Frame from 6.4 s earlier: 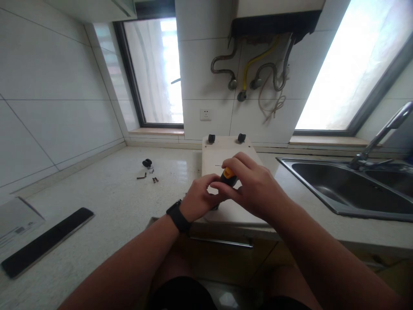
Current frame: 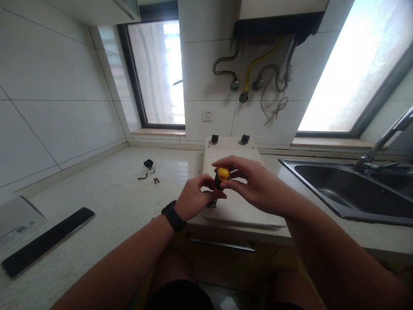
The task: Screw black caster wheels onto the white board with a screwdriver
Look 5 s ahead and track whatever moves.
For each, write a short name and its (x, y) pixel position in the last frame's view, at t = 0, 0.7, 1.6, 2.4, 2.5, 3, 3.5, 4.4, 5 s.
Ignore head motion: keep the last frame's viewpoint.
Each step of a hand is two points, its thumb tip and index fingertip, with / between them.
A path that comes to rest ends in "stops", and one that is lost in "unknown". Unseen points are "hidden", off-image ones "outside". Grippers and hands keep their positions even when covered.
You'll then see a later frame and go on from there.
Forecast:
yellow and black screwdriver: (220, 181) (218, 184) (235, 176) (231, 178) (230, 178) (216, 184) (215, 186) (215, 180) (218, 183)
black caster wheel: (211, 202) (208, 199) (208, 198) (208, 195) (208, 195) (207, 195) (206, 197) stops
left hand: (227, 196)/(219, 188) (210, 216)/(215, 185) (207, 209)/(215, 193) (205, 198)/(214, 185) (205, 198)/(214, 185) (206, 194)/(213, 186) (211, 197)/(220, 183) (223, 197)/(218, 188) (192, 205)/(218, 181)
right hand: (222, 183)/(212, 170) (217, 185)/(210, 174) (235, 171)/(242, 160) (231, 174)/(236, 162) (231, 175)/(236, 162) (215, 188)/(204, 167) (217, 187)/(209, 177) (217, 185)/(210, 173) (217, 187)/(215, 175)

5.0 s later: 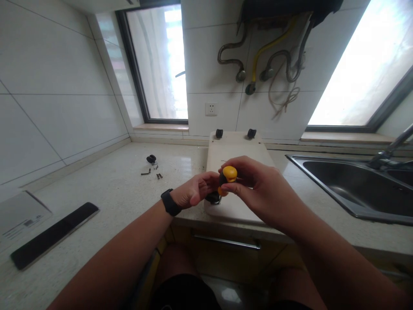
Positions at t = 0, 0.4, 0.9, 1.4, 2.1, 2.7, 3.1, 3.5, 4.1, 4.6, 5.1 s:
yellow and black screwdriver: (225, 181) (225, 183) (223, 180) (220, 178) (229, 180) (263, 157) (247, 154) (224, 145) (221, 148) (217, 147) (216, 148)
black caster wheel: (214, 197) (214, 197) (214, 197) (214, 197) (212, 196) (225, 210) (229, 209) stops
left hand: (196, 204)/(224, 178) (190, 205)/(224, 183) (218, 202)/(223, 182) (226, 195)/(222, 188) (213, 209)/(219, 189) (219, 219)/(221, 203) (229, 223)/(224, 200) (228, 221)/(223, 198) (190, 177)/(189, 178) (154, 169)/(153, 165) (154, 168)/(154, 169)
right hand: (224, 185)/(222, 172) (224, 190)/(224, 177) (221, 186)/(221, 174) (215, 184)/(219, 171) (230, 183)/(230, 166) (281, 137)/(291, 135) (260, 138)/(265, 141) (234, 130)/(232, 133) (224, 136)/(230, 142) (221, 140)/(230, 143) (219, 141)/(228, 143)

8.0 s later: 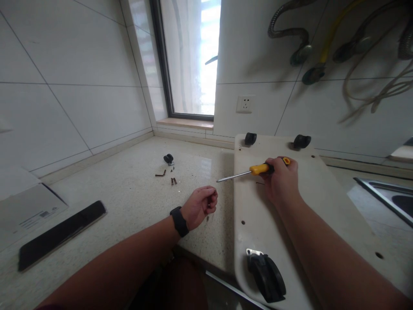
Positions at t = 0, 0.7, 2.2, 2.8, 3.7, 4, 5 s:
yellow and black screwdriver: (259, 169) (260, 170) (258, 171) (251, 169) (275, 163) (281, 164) (307, 232)
black caster wheel: (267, 276) (267, 276) (267, 276) (267, 276) (266, 276) (267, 271) (276, 274)
small metal screw: (216, 189) (218, 189) (217, 190) (213, 186) (229, 166) (231, 176) (254, 273)
left hand: (216, 191)/(214, 197) (217, 192)/(214, 199) (219, 190)/(215, 195) (217, 187)/(211, 190) (246, 263)/(247, 258) (258, 276)/(242, 259) (265, 287)/(251, 241)
right hand: (267, 159)/(281, 158) (268, 159)/(280, 158) (265, 161)/(284, 157) (259, 162)/(277, 155) (286, 154)/(301, 158) (294, 154)/(313, 154) (300, 210)/(341, 192)

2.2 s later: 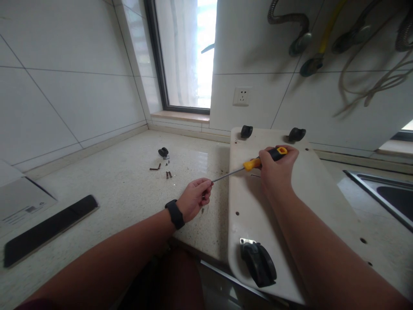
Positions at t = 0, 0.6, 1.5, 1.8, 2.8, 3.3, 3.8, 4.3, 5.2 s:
yellow and black screwdriver: (253, 163) (246, 161) (270, 155) (276, 156) (301, 219) (302, 229) (304, 232) (290, 245) hidden
white board: (285, 188) (285, 188) (285, 188) (285, 188) (285, 188) (285, 188) (285, 188) (285, 188) (302, 216)
black caster wheel: (259, 263) (259, 263) (258, 263) (259, 258) (267, 260) (267, 262) (267, 263) (267, 263) outside
small metal screw: (212, 182) (208, 179) (225, 159) (226, 168) (246, 260) (246, 266) (246, 266) (247, 282) hidden
left hand: (214, 182)/(210, 188) (211, 179)/(206, 183) (239, 251)/(240, 247) (251, 263)/(236, 248) (257, 273)/(244, 231) (256, 272)/(245, 231) (256, 272)/(245, 232) (255, 270)/(244, 233) outside/(276, 259)
right hand: (260, 153)/(279, 148) (254, 153)/(272, 146) (281, 145)/(296, 149) (289, 146)/(307, 145) (294, 197)/(339, 176) (298, 203)/(344, 186) (300, 207)/(353, 190) (283, 230)/(309, 200) unknown

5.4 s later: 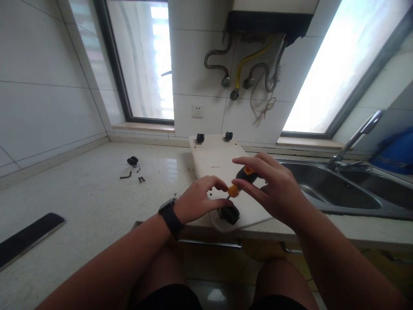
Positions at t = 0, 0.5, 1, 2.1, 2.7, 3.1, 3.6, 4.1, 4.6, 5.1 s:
yellow and black screwdriver: (238, 184) (232, 180) (233, 178) (231, 180) (229, 180) (225, 183) (224, 179) (227, 180) (229, 182) (229, 184)
left hand: (234, 203)/(227, 191) (236, 195)/(230, 188) (236, 192)/(236, 182) (239, 196)/(234, 183) (234, 193)/(235, 190) (231, 198)/(229, 190) (231, 198)/(221, 196) (228, 198)/(227, 199) (227, 200)/(232, 199) (226, 200)/(233, 200)
right hand: (237, 179)/(232, 163) (226, 183)/(222, 160) (234, 173)/(225, 145) (225, 175)/(223, 156) (225, 177)/(220, 158) (226, 178)/(213, 150) (213, 173)/(217, 150) (215, 174)/(222, 164) (219, 178)/(217, 163) (233, 185)/(219, 155)

